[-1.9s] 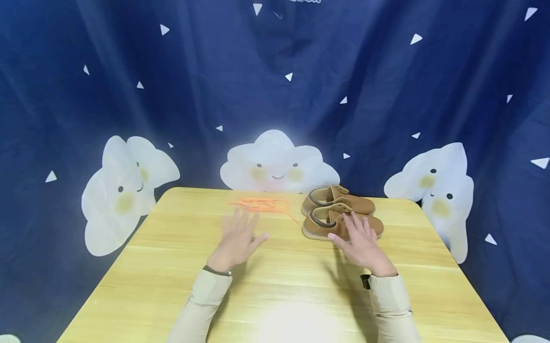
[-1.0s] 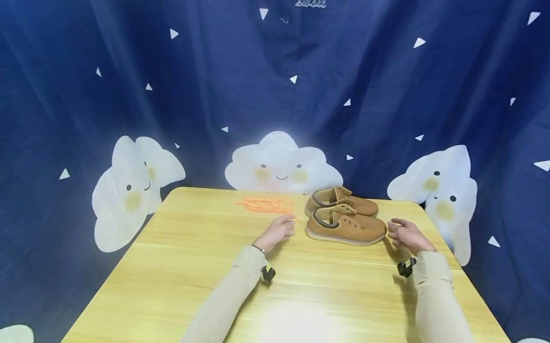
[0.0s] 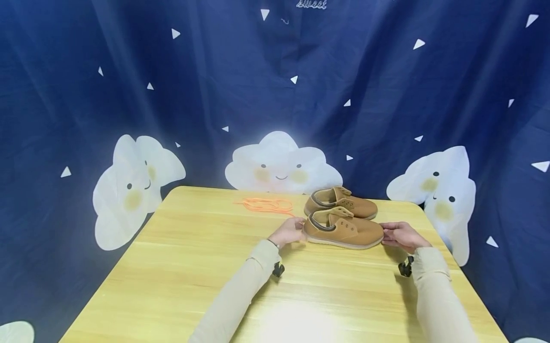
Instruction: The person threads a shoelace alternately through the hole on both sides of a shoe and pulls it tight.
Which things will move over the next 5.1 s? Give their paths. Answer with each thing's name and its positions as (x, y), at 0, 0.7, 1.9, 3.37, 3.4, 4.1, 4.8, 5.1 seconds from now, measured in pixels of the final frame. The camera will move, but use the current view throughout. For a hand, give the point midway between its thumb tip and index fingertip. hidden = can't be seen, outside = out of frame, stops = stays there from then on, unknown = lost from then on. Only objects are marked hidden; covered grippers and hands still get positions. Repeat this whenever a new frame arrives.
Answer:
brown leather shoe: (343, 231) (327, 246) (294, 264) (287, 269) stops
left hand: (307, 232) (295, 249) (259, 269) (243, 227) (244, 224) (252, 209) (255, 217) (256, 217)
right hand: (382, 230) (357, 251) (327, 271) (329, 263) stops

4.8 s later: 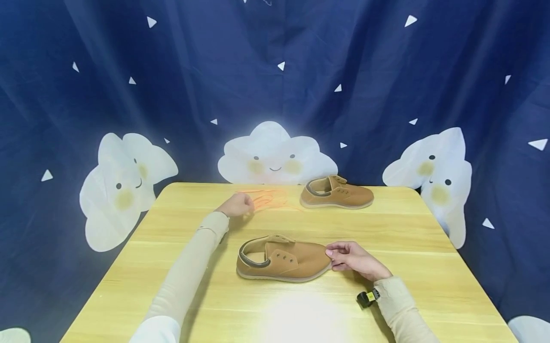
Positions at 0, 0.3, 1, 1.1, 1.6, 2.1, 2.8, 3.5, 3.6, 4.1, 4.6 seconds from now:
orange shoelace: (261, 200) (261, 201) (257, 202) (256, 202) (255, 193) (249, 175) (230, 152) (210, 194) (221, 216) (265, 270) (278, 268)
left hand: (250, 210) (250, 211) (251, 198) (252, 193) (254, 166) (250, 140) (229, 107) (221, 145) (238, 173) (291, 242) (297, 244)

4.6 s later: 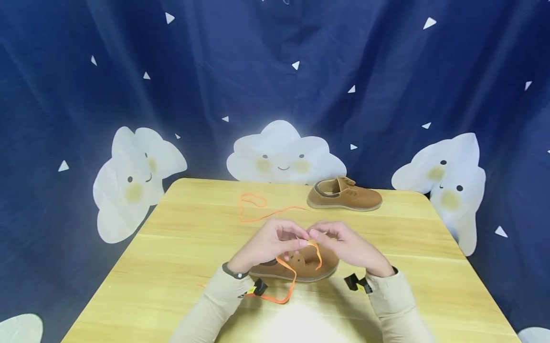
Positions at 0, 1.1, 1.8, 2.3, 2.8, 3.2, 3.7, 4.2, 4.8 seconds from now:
orange shoelace: (288, 267) (276, 255) (302, 267) (306, 264) (307, 260) (319, 268) (308, 278) (327, 279) (310, 286)
left hand: (307, 244) (287, 256) (291, 266) (293, 265) (280, 258) (281, 260) (288, 268) (273, 256) (278, 260)
right hand: (307, 238) (338, 254) (312, 261) (301, 269) (329, 271) (323, 271) (303, 275) (328, 277) (308, 279)

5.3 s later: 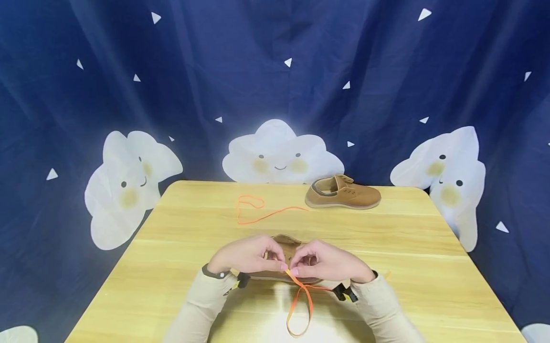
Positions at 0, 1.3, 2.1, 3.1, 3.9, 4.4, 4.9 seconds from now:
orange shoelace: (304, 293) (300, 302) (301, 299) (300, 298) (301, 295) (299, 290) (295, 284)
left hand: (282, 273) (288, 249) (296, 258) (295, 260) (294, 256) (295, 241) (297, 235)
right hand: (291, 276) (298, 285) (297, 279) (298, 278) (300, 266) stops

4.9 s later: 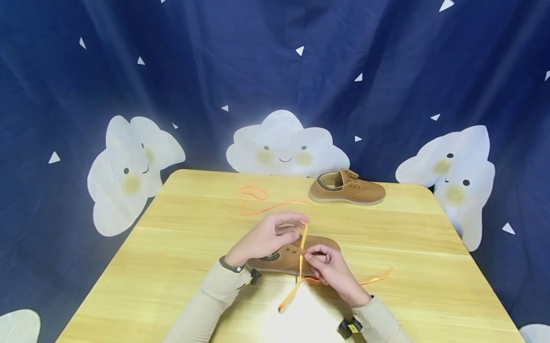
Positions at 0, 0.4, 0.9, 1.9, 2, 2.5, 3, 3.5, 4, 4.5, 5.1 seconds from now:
orange shoelace: (300, 277) (300, 275) (299, 274) (299, 275) (299, 275) (298, 274) (298, 273) (298, 270) (296, 263) (300, 258) (303, 256)
left hand: (303, 229) (303, 226) (294, 236) (294, 235) (295, 232) (298, 232) (300, 226) (290, 247) (287, 252) stops
right hand: (303, 257) (303, 233) (304, 235) (302, 245) (301, 243) (302, 244) (300, 230) (298, 227) (301, 218) (308, 209) (329, 208)

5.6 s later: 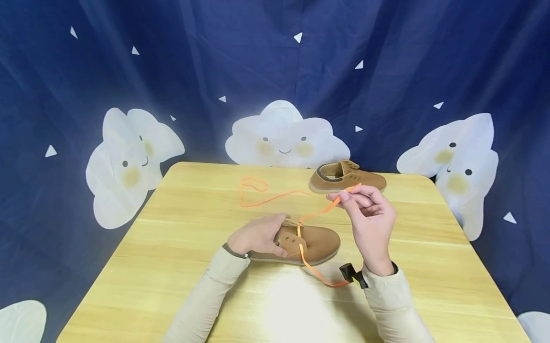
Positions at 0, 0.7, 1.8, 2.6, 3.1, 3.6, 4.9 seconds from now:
orange shoelace: (302, 247) (301, 248) (304, 259) (304, 259) (306, 261) (305, 260) (304, 249)
left hand: (287, 237) (287, 226) (286, 244) (288, 243) (290, 244) (289, 246) (294, 220)
right hand: (344, 194) (326, 211) (302, 251) (307, 252) (304, 250) (297, 250) (317, 245)

